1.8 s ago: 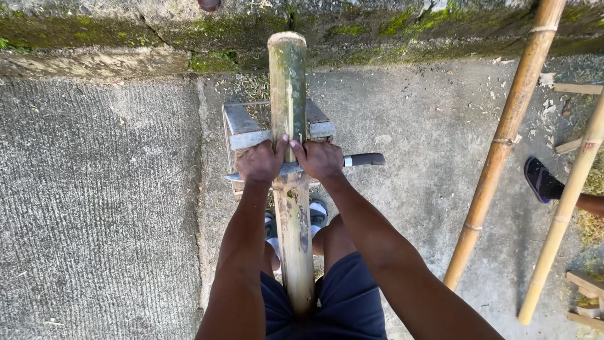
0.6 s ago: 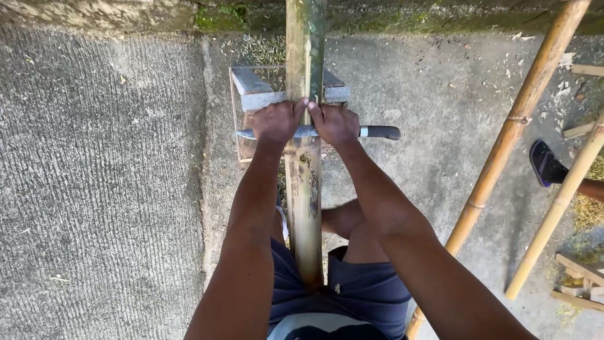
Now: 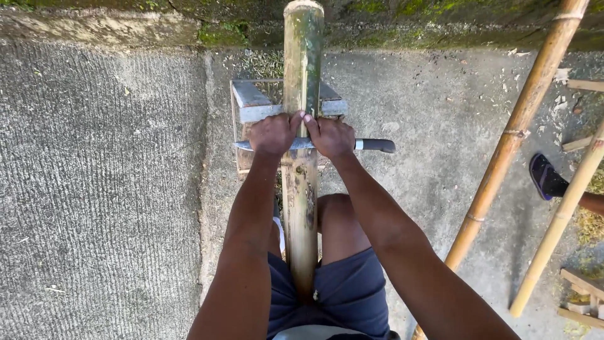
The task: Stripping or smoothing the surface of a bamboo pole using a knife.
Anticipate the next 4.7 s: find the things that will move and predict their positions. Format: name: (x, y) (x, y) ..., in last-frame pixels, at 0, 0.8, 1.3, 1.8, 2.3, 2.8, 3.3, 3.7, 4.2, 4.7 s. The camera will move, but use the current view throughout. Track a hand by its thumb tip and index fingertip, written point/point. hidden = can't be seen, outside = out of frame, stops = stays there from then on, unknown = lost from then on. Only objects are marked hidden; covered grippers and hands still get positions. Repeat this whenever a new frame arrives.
long knife with black handle: (313, 144) (314, 144) (315, 144) (315, 144) (316, 144) (316, 143) (315, 142) (314, 141) (326, 123) (324, 57)
left hand: (302, 113)/(287, 127) (303, 113)/(288, 127) (304, 115)/(290, 124) (304, 113)/(291, 126) (304, 113)/(290, 126) (304, 114)/(291, 125) (303, 113)/(291, 125) (302, 112)/(289, 123) (304, 110)/(289, 108) (307, 56)/(292, 49)
right hand: (306, 117)/(317, 133) (307, 117)/(318, 133) (309, 119)/(320, 133) (310, 118)/(320, 134) (311, 118)/(320, 135) (310, 116)/(320, 133) (310, 117)/(319, 133) (308, 120)/(319, 134) (315, 123)/(329, 129) (317, 59)/(332, 68)

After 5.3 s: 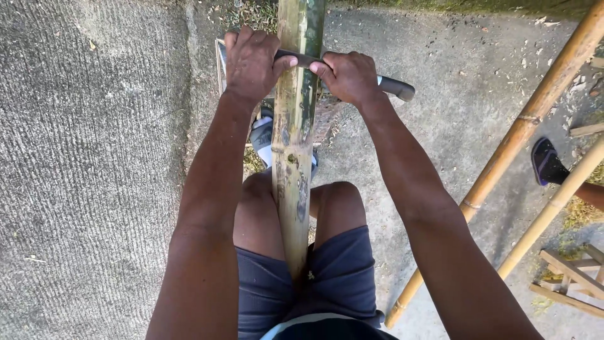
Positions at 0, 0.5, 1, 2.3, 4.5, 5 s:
long knife with black handle: (318, 64) (320, 119) (314, 162) (327, 24) (326, 20) (324, 71)
left hand: (297, 62)/(276, 52) (297, 121)/(278, 109) (290, 162)/(273, 148) (304, 25)/(281, 12) (294, 13)/(285, 19) (306, 69)/(287, 61)
right hand: (310, 67)/(328, 76) (309, 122)/(326, 127) (303, 165)/(321, 162) (314, 29)/(334, 37) (315, 21)/(329, 21) (313, 74)/(329, 83)

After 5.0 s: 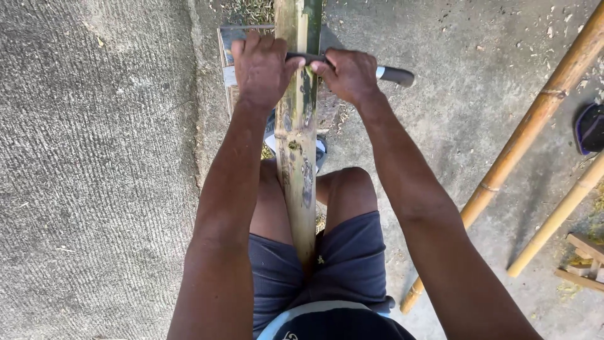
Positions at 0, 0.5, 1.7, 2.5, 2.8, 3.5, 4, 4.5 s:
long knife with black handle: (323, 61) (318, 129) (322, 8) (315, 110) (314, 136) (325, 6) (324, 9) (323, 78)
left hand: (303, 60)/(283, 53) (301, 130)/(282, 121) outside/(285, 9) (295, 109)/(279, 106) (295, 137)/(281, 131) (311, 5)/outside (308, 5)/outside (304, 75)/(286, 71)
right hand: (311, 66)/(329, 74) (307, 131)/(327, 134) (315, 13)/(325, 4) (304, 115)/(321, 118) (308, 140)/(321, 139) (319, 11)/(337, 19) (314, 18)/(327, 18) (313, 84)/(326, 89)

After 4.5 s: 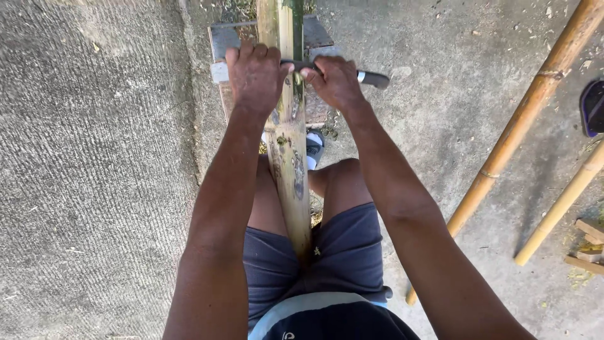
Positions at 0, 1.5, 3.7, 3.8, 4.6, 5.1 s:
long knife with black handle: (311, 68) (309, 29) outside (304, 2) (297, 42) outside
right hand: (301, 75)/(315, 80) (300, 33)/(318, 33) (289, 7)/(312, 9) (289, 9)/(313, 11) (280, 47)/(306, 53) (283, 11)/(309, 13)

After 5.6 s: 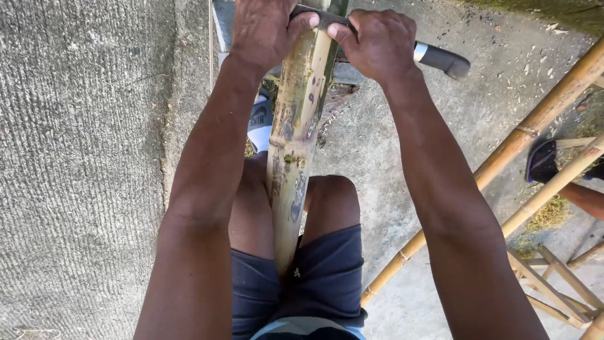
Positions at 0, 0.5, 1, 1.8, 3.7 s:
long knife with black handle: (346, 25) (336, 86) (310, 174) (342, 38) (345, 29)
right hand: (329, 29)/(353, 36) (319, 89)/(340, 93) (293, 177)/(307, 170) (323, 43)/(350, 47) (332, 33)/(356, 39)

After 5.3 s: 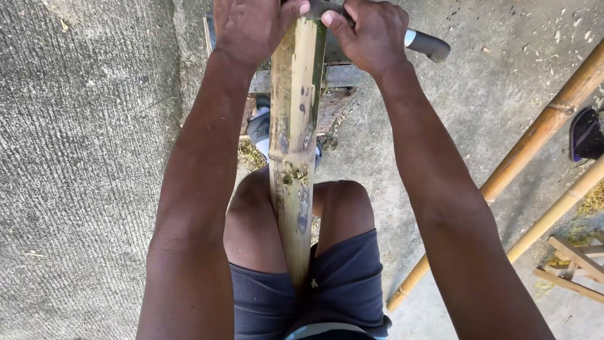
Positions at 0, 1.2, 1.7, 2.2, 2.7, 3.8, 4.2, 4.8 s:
long knife with black handle: (335, 12) (334, 92) (335, 90) (335, 145) (335, 149) (335, 39) outside (352, 66)
left hand: (309, 7)/(287, 1) (321, 86)/(299, 67) (327, 81)/(308, 59) (318, 146)/(300, 134) (314, 140)/(299, 128) (311, 29)/(280, 13) outside (301, 64)/(287, 62)
right hand: (326, 18)/(352, 25) (325, 96)/(339, 105) (329, 94)/(341, 107) (326, 146)/(341, 150) (331, 143)/(343, 146) (324, 40)/(349, 51) (315, 6)/outside (324, 68)/(350, 73)

